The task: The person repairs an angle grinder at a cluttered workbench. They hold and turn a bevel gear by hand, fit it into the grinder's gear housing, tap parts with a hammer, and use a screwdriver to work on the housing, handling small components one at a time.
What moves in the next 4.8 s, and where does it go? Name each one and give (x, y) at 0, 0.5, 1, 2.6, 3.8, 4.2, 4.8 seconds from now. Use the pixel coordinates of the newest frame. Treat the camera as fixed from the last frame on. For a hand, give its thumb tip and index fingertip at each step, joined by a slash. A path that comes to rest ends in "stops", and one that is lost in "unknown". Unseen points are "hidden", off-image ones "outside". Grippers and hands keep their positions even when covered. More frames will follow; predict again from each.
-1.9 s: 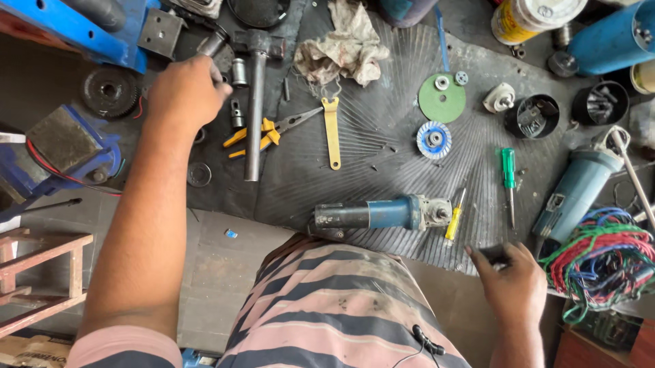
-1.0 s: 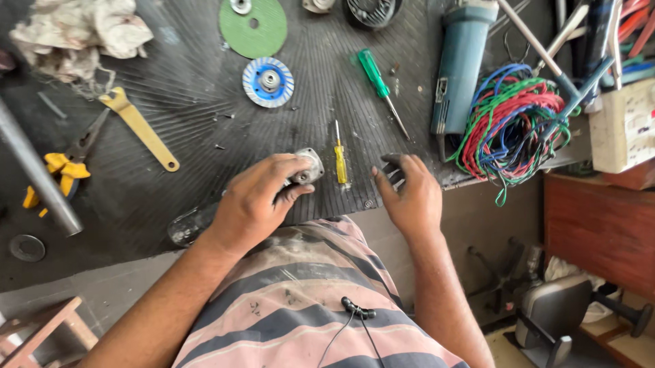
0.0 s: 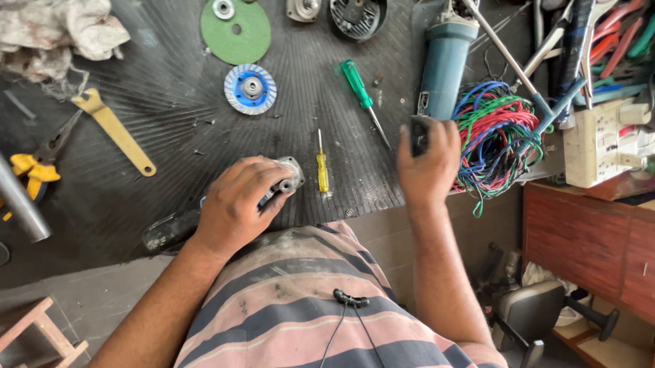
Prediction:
short steel socket: (285, 186) (289, 174) (288, 178) (353, 89) stops
steel-handled hammer: (12, 194) (12, 194) outside outside stops
left hand: (287, 193)/(285, 171) (189, 172)/(159, 145) (4, 172)/outside unknown
right hand: (405, 129)/(417, 121) (286, 201)/(293, 157) (278, 188)/(282, 166) (297, 189)/(286, 163) (292, 179)/(291, 168) (297, 180)/(288, 161) (294, 177)/(285, 168)

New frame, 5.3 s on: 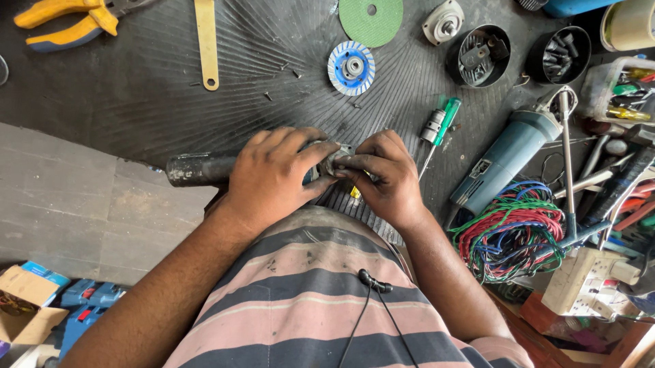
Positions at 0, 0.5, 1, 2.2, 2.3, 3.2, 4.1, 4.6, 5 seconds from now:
left hand: (332, 181)/(334, 145) (329, 181)/(333, 144) (328, 183)/(343, 156) (337, 168)/(342, 164) (337, 168)/(342, 164) (339, 169)/(343, 167) (291, 196)/(306, 127) (284, 189)/(312, 133) (283, 187)/(309, 123)
right hand: (343, 176)/(345, 160) (342, 190)/(353, 143) (335, 187)/(340, 146) (333, 186)/(342, 149) (333, 186)/(342, 149) (333, 185)/(342, 147) (334, 184)/(340, 144) (333, 190)/(343, 153) (335, 186)/(344, 148)

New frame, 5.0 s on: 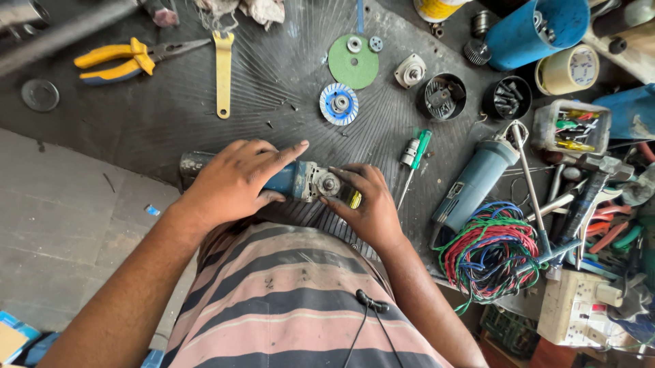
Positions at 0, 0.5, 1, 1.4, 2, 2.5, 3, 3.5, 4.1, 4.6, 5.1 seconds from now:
left hand: (280, 203)/(304, 143) (290, 213)/(299, 137) (244, 214)/(265, 123) (259, 217)/(274, 165) (258, 218)/(278, 185) (295, 214)/(306, 158) (257, 129)/(261, 119) (279, 106)/(276, 98) (271, 89)/(276, 87) (286, 115)/(283, 106) (310, 102)/(325, 112)
right hand: (326, 204)/(335, 170) (323, 205)/(334, 171) (316, 208)/(334, 168) (314, 208)/(330, 171) (312, 210)/(332, 172) (322, 218)/(340, 171) (359, 196)/(371, 190) (379, 197)/(385, 190) (369, 167)/(373, 156) (342, 144)/(350, 140) (332, 135)/(332, 116)

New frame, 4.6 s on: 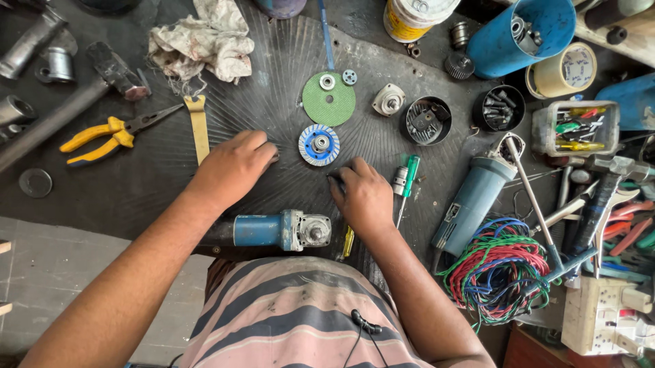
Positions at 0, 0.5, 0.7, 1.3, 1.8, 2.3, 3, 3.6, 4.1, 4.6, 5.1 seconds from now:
dirty white rag: (201, 45) (201, 45) (201, 45) (212, 34) (190, 49) stops
left hand: (271, 163)/(267, 155) (292, 148)/(308, 157) (249, 132)/(266, 143) (224, 52)/(190, 17) (206, 53)/(202, 44) (194, 179)/(207, 171) (162, 167)/(171, 151) (360, 277)/(368, 274) (303, 267)/(317, 266) (242, 269)/(258, 264) (239, 251)/(256, 248)
right hand: (331, 182)/(338, 177) (312, 190)/(309, 173) (332, 195)/(333, 177) (380, 233)/(386, 217) (386, 287)/(400, 270) (347, 294)/(358, 287) (379, 280)/(391, 273) (385, 309)/(394, 292) (340, 271)/(341, 259) (331, 253)/(333, 244) (328, 262)/(328, 246)

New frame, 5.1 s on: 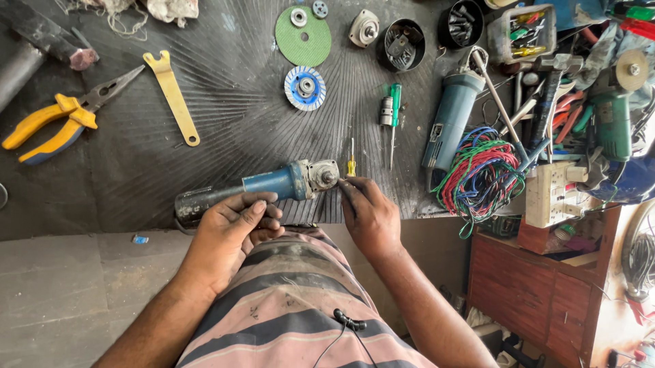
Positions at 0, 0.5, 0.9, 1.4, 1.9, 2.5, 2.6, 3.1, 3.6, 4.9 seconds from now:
left hand: (260, 206)/(273, 200) (266, 204)/(279, 200) (271, 198)/(282, 220) (318, 215)/(319, 230) (252, 193)/(257, 192) (260, 186)/(265, 177) (261, 187)/(267, 176) (300, 169)/(295, 162) (315, 168)/(308, 160) (312, 182)/(306, 168)
right hand: (344, 198)/(342, 182) (340, 192)/(344, 184) (335, 203)/(351, 205) (337, 217)/(341, 209) (342, 166)/(340, 159) (351, 172)/(341, 159) (351, 173)/(341, 159) (344, 175)/(341, 165) (333, 165)/(340, 161) (340, 167)/(338, 158)

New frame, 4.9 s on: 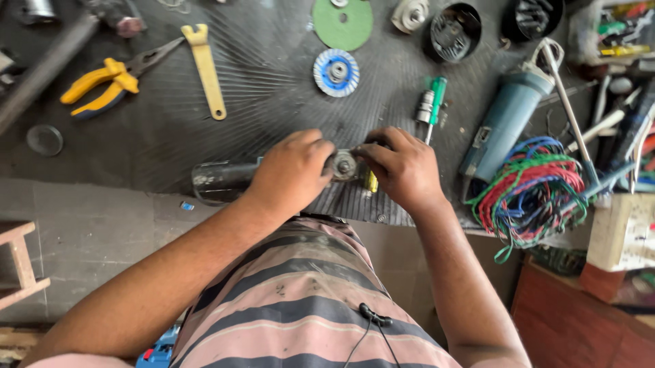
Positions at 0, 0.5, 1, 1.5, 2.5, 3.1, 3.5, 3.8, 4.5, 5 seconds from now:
left hand: (331, 172)/(326, 156) (329, 166)/(326, 151) (331, 163)/(327, 147) (331, 156)/(329, 144) (311, 182)/(335, 157) (263, 228)/(284, 175) (293, 206)/(315, 208) (307, 169)/(308, 154) (328, 160)/(324, 152) (309, 107)/(323, 114)
right hand: (363, 161)/(361, 150) (359, 157)/(360, 149) (362, 157)/(361, 146) (362, 152)/(360, 137) (314, 205)/(318, 196) (282, 227)/(285, 216) (292, 227)/(297, 217) (352, 196)/(361, 185) (372, 172)/(375, 163) (361, 158)/(355, 145)

